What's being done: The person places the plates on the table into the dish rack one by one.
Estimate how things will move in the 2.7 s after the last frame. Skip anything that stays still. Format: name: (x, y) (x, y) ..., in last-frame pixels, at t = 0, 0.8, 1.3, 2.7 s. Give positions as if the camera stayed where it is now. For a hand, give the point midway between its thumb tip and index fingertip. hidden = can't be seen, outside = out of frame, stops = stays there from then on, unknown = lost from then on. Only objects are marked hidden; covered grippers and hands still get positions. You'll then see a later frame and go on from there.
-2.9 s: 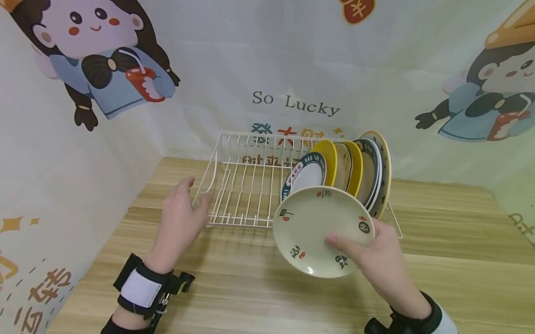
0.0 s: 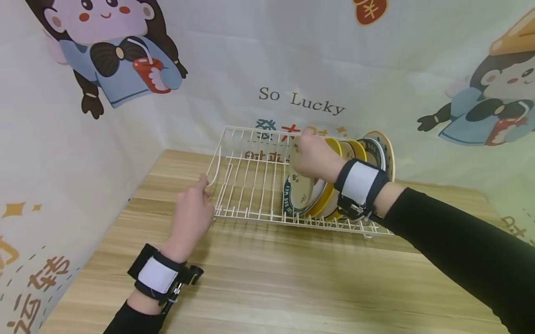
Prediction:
cream plate with small painted motifs: (301, 176) (296, 178) (290, 184) (291, 188)
right hand: (294, 149) (287, 158) (283, 167) (288, 168)

